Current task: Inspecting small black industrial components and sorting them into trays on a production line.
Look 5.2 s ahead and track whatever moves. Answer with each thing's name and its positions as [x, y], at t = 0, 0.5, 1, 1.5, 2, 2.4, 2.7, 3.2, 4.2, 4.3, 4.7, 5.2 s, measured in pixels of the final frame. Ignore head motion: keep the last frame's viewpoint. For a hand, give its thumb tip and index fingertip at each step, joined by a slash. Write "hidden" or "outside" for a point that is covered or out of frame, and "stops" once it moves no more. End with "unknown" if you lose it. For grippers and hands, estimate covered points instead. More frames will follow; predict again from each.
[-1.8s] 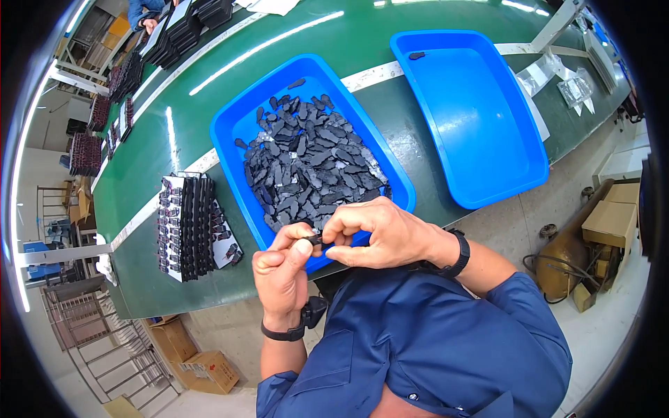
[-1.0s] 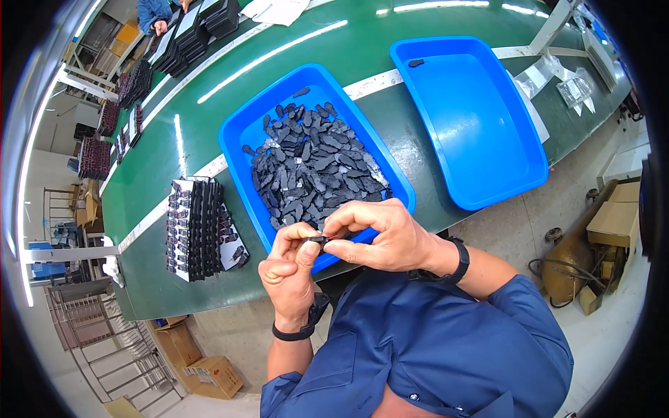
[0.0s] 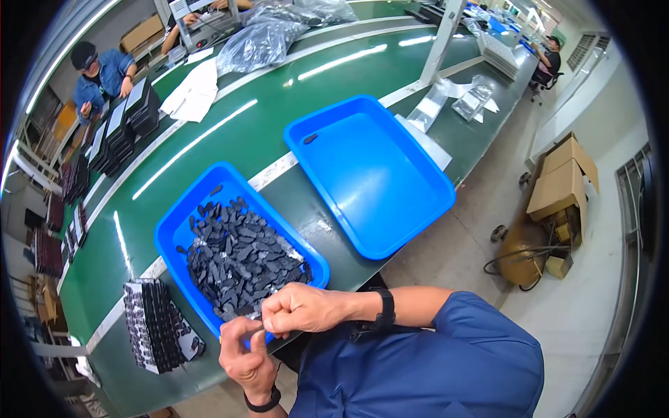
small black plastic component: [258, 329] [269, 328] [301, 325] [290, 310] [282, 299] [315, 162] [313, 140] [317, 140] [308, 142] stops
flat black oblong piece: [216, 189] [216, 189] [216, 189] [216, 189] [216, 189] [216, 189] [216, 189] [216, 189] [216, 189] [216, 189] [223, 192] [230, 196]
left hand: [261, 329]/[265, 341] [272, 331]/[269, 354] [301, 326]/[298, 344] [282, 314]/[294, 320] [284, 310]/[292, 328] [292, 307]/[289, 314] [288, 309]/[286, 316] [286, 308]/[284, 316] [311, 395]/outside [320, 388]/outside [286, 349]/[274, 372] [205, 352]/[209, 363]
right hand: [267, 326]/[276, 332] [276, 320]/[287, 327] [307, 328]/[314, 325] [305, 313]/[305, 301] [300, 312]/[297, 302] [323, 167]/[321, 162] [319, 140]/[319, 136] [317, 142]/[317, 140] [279, 158]/[274, 152] [248, 183]/[246, 181] [232, 185]/[232, 184] [242, 190]/[241, 187]

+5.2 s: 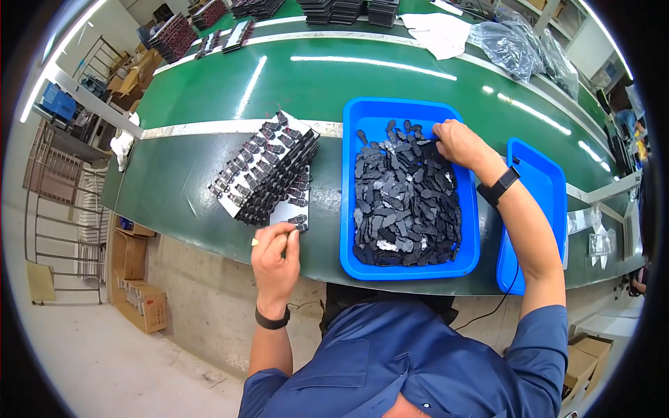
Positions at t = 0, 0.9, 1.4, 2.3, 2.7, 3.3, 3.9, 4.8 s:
flat black oblong piece: [435, 139] hidden hidden hidden [324, 239] [384, 234] [416, 239] [421, 264]
left hand: [299, 235]/[292, 247] [341, 256]/[338, 262] [312, 255]/[314, 266] [279, 247]/[285, 253] [324, 258]/[319, 240] [371, 247]/[373, 233] [405, 261]/[402, 267] [413, 274]/[399, 281]
right hand: [441, 143]/[441, 140] [377, 240]/[375, 233] [319, 266]/[315, 254] [310, 233]/[311, 222] [331, 253]/[337, 234] [381, 244]/[389, 230] [407, 247]/[410, 243] [428, 269]/[431, 261]

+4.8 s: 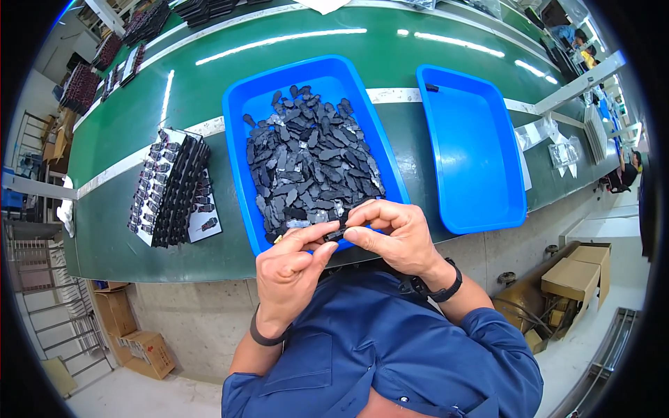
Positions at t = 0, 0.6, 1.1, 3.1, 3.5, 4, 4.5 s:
flat black oblong piece: [334, 235] [338, 236] [337, 239] [340, 251] [340, 253] [341, 257] [332, 252]
left hand: [333, 247]/[320, 259] [333, 245]/[329, 256] [333, 249]/[333, 249] [327, 255]/[325, 257] [327, 257]/[323, 263] [325, 261]/[321, 261] [319, 253]/[317, 262]
right hand: [350, 237]/[352, 226] [350, 238]/[351, 227] [342, 248]/[345, 232] [344, 258]/[345, 244] [346, 262]/[346, 249] [348, 266]/[348, 254] [345, 269]/[342, 245]

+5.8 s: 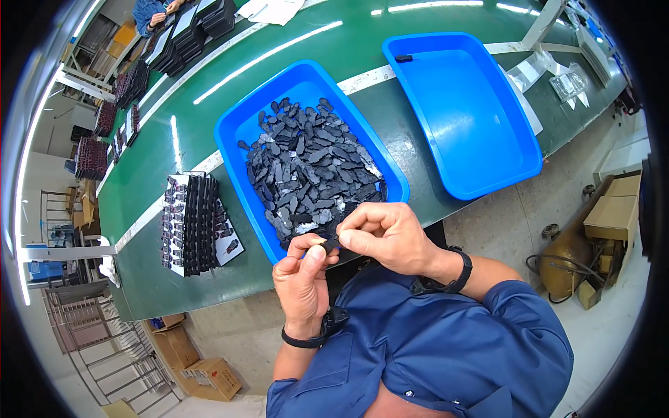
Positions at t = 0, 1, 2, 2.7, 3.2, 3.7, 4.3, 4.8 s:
flat black oblong piece: [330, 245] [340, 239] [348, 264] [350, 264] [349, 261] [347, 254] [352, 245] [346, 252]
left hand: [317, 251]/[311, 251] [335, 250]/[335, 274] [356, 269]/[333, 289] [345, 270]/[328, 280] [348, 269]/[323, 285] [350, 265]/[330, 276] [337, 256]/[332, 252] [344, 258]/[334, 269]
right hand: [345, 241]/[344, 240] [355, 237]/[357, 217] [371, 263]/[373, 258] [368, 263]/[367, 259] [364, 265]/[367, 260] [360, 262]/[371, 261] [357, 252]/[359, 245] [360, 254]/[360, 249]

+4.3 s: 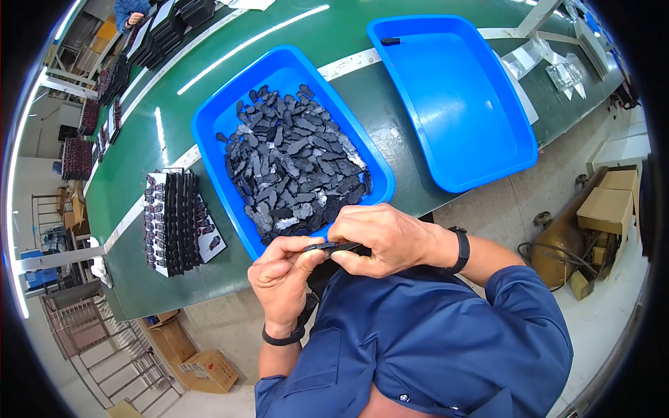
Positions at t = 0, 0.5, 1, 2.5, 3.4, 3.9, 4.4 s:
flat black oblong piece: [332, 247] [326, 253] [321, 251] [338, 233] [396, 51] [393, 46] [393, 46]
thin black component: hidden hidden hidden hidden [339, 227] [347, 209] [375, 134]
left hand: [320, 254]/[314, 251] [326, 257]/[316, 268] [322, 257]/[316, 259] [333, 239]/[321, 260] [334, 236]/[317, 260] [332, 220]/[326, 233] [347, 221]/[337, 227]
right hand: [339, 251]/[342, 244] [343, 253]/[343, 248] [340, 254]/[337, 244] [351, 241]/[348, 225] [396, 56]/[389, 50] [364, 163]/[356, 158] [388, 118]/[389, 114]

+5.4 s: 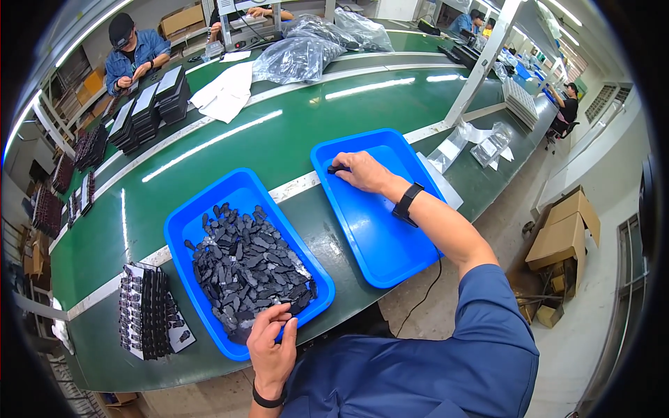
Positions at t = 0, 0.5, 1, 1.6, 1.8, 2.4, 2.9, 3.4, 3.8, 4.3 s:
small black component with red wires: [184, 335] [184, 335] [184, 335] [184, 335] [184, 335] [184, 335] [205, 322] [232, 303] [250, 299] [250, 307]
right hand: [337, 172]/[336, 165] [339, 163]/[335, 154] [336, 167]/[332, 155] [324, 249]/[318, 239] [286, 274]/[281, 266] [263, 257]/[266, 252] [268, 280]/[263, 267] [249, 311]/[241, 301] [258, 304]/[252, 294] [272, 301]/[270, 290]

